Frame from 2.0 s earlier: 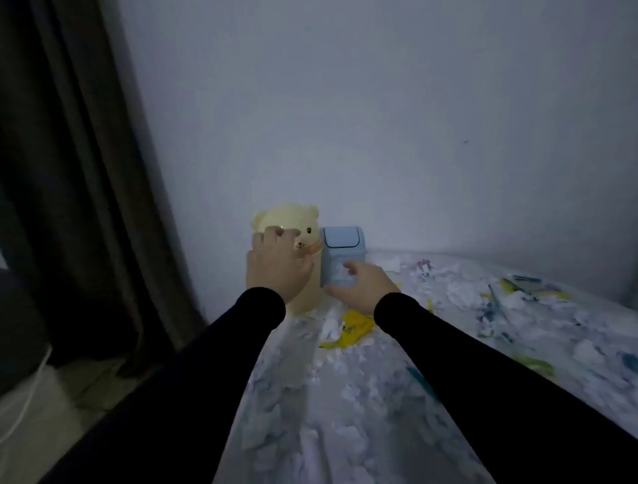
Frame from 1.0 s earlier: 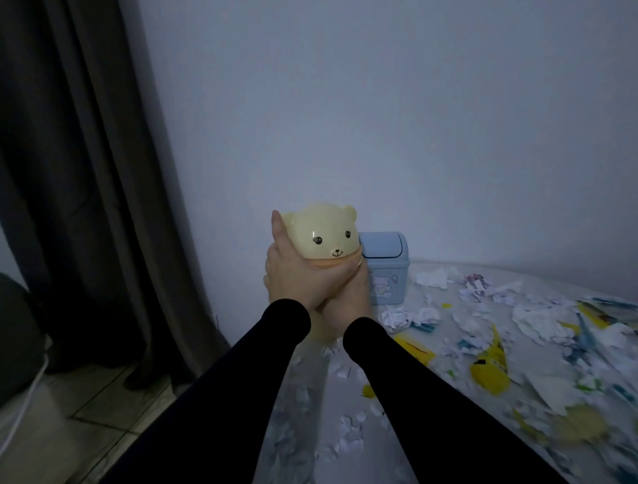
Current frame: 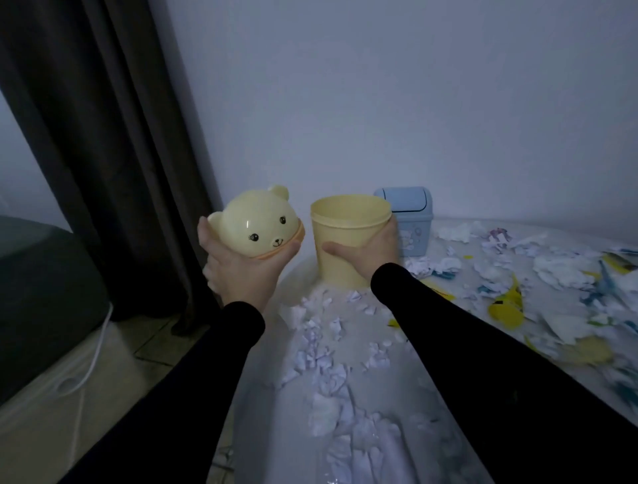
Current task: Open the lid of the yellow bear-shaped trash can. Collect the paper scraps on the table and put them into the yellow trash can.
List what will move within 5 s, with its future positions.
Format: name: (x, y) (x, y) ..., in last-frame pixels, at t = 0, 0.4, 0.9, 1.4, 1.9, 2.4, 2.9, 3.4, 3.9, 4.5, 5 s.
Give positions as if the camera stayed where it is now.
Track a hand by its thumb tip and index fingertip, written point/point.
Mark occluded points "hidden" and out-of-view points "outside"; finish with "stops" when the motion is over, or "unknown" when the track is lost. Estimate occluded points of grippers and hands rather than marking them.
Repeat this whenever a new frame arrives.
bear-shaped yellow lid: (257, 225) (272, 266) (292, 286) (289, 296) stops
bunch of white paper scraps: (324, 377) (324, 377) (324, 377) (324, 377) (366, 432) (362, 391) (385, 360) (382, 326) (380, 326) (365, 291) (354, 248)
yellow and green wrapper with scraps: (437, 293) (437, 293) (437, 293) (437, 293) (437, 293) (437, 293) (462, 322) (451, 297) (429, 314) (444, 317) (432, 264)
left hand: (299, 241)/(206, 218) (313, 281)/(236, 256) (330, 316)/(247, 277) (359, 337)/(292, 302) (373, 353)/(361, 337) (353, 389)/(345, 371) (417, 380)/(375, 311) (405, 339)/(384, 317) (391, 334)/(374, 349) (385, 276)/(382, 288) (357, 212)/(364, 242)
right hand: (327, 243)/(386, 210) (325, 245)/(388, 212) (333, 274)/(393, 226) (377, 293)/(383, 283) (402, 328)/(396, 324) (376, 388)/(389, 337) (395, 339)/(417, 298) (409, 323)/(417, 305) (428, 320)/(439, 321) (446, 270)/(452, 285) (435, 219)/(449, 236)

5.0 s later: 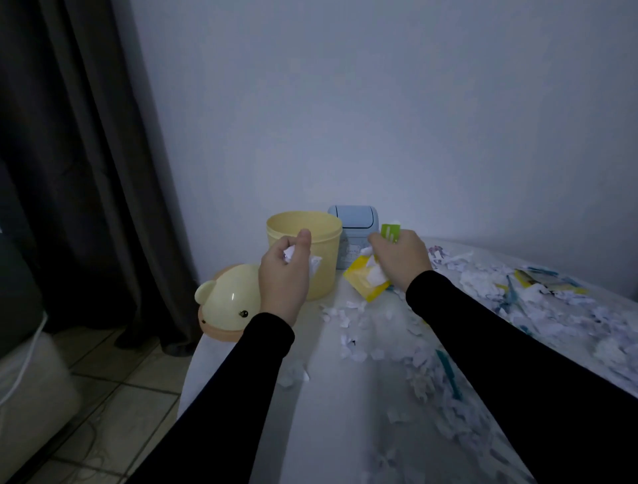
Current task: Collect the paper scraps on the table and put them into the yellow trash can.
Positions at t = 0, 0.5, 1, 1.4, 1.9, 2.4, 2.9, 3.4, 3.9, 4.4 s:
bunch of white paper scraps: (302, 259) (289, 167) (289, 180) (286, 200) (293, 210) hidden hidden hidden hidden hidden
yellow and green wrapper with scraps: (369, 275) (329, 197) (312, 222) (312, 231) hidden hidden hidden hidden hidden hidden
small bunch of white paper scraps: hidden hidden hidden (298, 375) (298, 375) (298, 375) (317, 344) (333, 318) (350, 312) (350, 319)
left hand: (305, 227)/(310, 254) (298, 147)/(305, 168) (297, 174)/(301, 188) (294, 194)/(299, 200) (306, 210)/(302, 208) (300, 190)/(303, 191) (330, 348)/(293, 319) (367, 339)/(320, 317) (350, 313)/(344, 314) (360, 332)/(340, 321)
right hand: (374, 236)/(383, 252) (324, 152)/(335, 171) (321, 170)/(312, 194) (310, 200)/(302, 209) (308, 195)/(309, 214) (325, 200)/(322, 209) (350, 245)/(351, 233) (351, 281)/(369, 276) (352, 284)/(360, 276) (358, 298)/(356, 295)

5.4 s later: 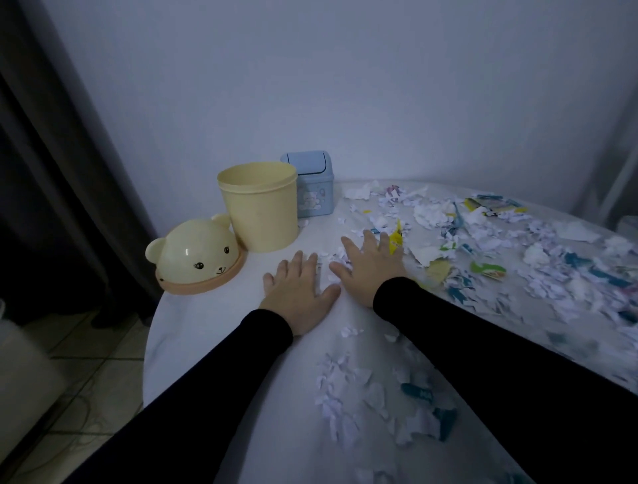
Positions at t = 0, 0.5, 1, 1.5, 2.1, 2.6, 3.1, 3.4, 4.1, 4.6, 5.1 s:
pointed yellow wrapper with scraps: (396, 239) (361, 237) (344, 239) (338, 201) (262, 153) (265, 150) (268, 151) (266, 170) (275, 169) stops
small bunch of white paper scraps: (323, 271) (308, 261) (291, 250) (273, 235) (231, 127) (230, 144) hidden hidden hidden hidden hidden
left hand: (338, 281)/(314, 249) (321, 257)/(311, 254) (303, 236)/(295, 261) (269, 201)/(271, 225) (235, 103)/(237, 135) (237, 133)/(242, 138) (239, 142)/(250, 155) (247, 153)/(250, 151) (300, 223)/(292, 213) (314, 271)/(299, 250) (342, 297)/(331, 273)
right hand: (333, 261)/(345, 233) (336, 250)/(350, 252) (344, 221)/(362, 241) (348, 174)/(355, 187) (251, 115)/(261, 130) (266, 127)/(260, 127) (244, 152)/(250, 155) (254, 154)/(247, 159) (317, 182)/(315, 189) (306, 230)/(305, 231) (349, 267)/(347, 269)

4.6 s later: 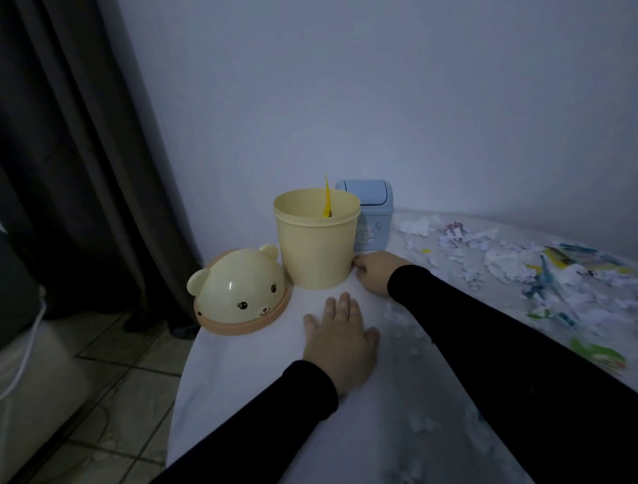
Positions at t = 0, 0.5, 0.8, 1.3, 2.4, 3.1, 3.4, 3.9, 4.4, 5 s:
bunch of white and teal paper scraps: outside outside outside outside (493, 396) (491, 369) (527, 331) (610, 309) (589, 321) (529, 288)
bunch of white and green paper scraps: hidden hidden hidden hidden hidden hidden (565, 439) (588, 412) (506, 362) (436, 316)
left hand: (370, 325)/(352, 294) (412, 373)/(393, 332) outside/(427, 389) outside/(452, 475) (494, 451)/(430, 353) (450, 378)/(439, 371) (442, 367)/(448, 357) outside/(549, 354) (503, 352)/(479, 351) (429, 282)/(434, 322)
right hand: (359, 269)/(355, 267) (415, 327)/(411, 327) (412, 357)/(413, 350) outside (486, 419)/(498, 362) (493, 367)/(504, 373) (519, 337)/(538, 359) (587, 317)/outside (582, 317)/(584, 349) (518, 267)/(534, 292)

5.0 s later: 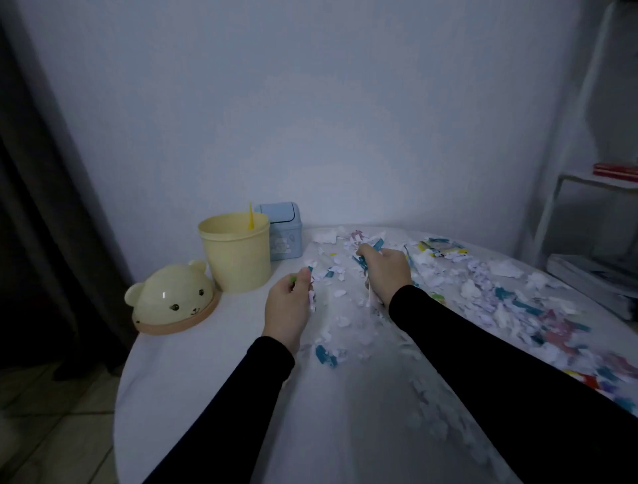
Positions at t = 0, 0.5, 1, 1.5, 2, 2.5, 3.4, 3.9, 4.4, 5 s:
bunch of white and teal paper scraps: (369, 261) (307, 206) (249, 163) (243, 192) (244, 207) (243, 226) hidden hidden hidden hidden
bunch of white and green paper scraps: (308, 285) (269, 224) (227, 184) (224, 196) (229, 218) hidden hidden hidden hidden hidden
left hand: (307, 266)/(311, 292) (270, 207)/(278, 225) (224, 166)/(235, 181) (223, 181)/(230, 197) (220, 200)/(229, 207) (219, 198)/(230, 207) (225, 212)/(236, 201) (243, 194)/(240, 209) (222, 229)/(238, 223) (232, 228)/(244, 218)
right hand: (355, 248)/(368, 263) (299, 193)/(307, 206) (244, 147)/(245, 160) (233, 179)/(231, 192) (226, 199)/(234, 215) (226, 208)/(230, 214) (251, 210)/(237, 200) (258, 208)/(252, 196) (258, 217)/(246, 201) (256, 214)/(247, 211)

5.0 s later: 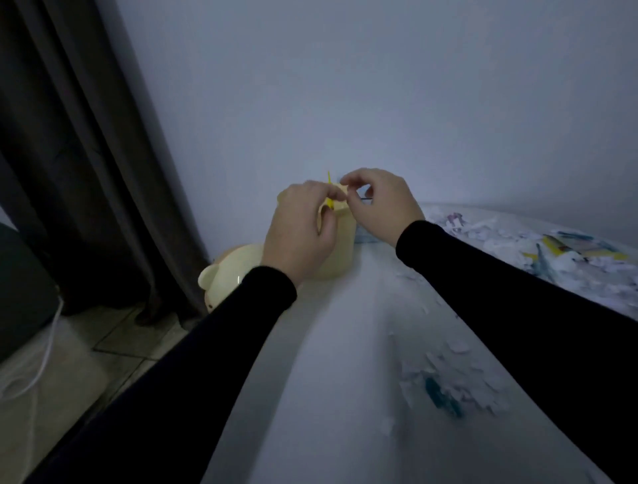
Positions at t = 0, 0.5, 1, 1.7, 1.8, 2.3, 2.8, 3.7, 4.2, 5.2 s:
yellow and red wrapper: hidden outside outside outside outside outside outside outside (631, 405) (565, 351)
left hand: (325, 209)/(339, 196) (412, 373)/(387, 363) outside/(527, 423) outside outside outside outside/(599, 388) (557, 437)/(532, 417) outside/(584, 368) (548, 367)/(532, 335)
right hand: (351, 190)/(338, 185) (420, 369)/(411, 342) outside/(622, 446) outside outside outside outside outside outside (614, 381)/(588, 333)

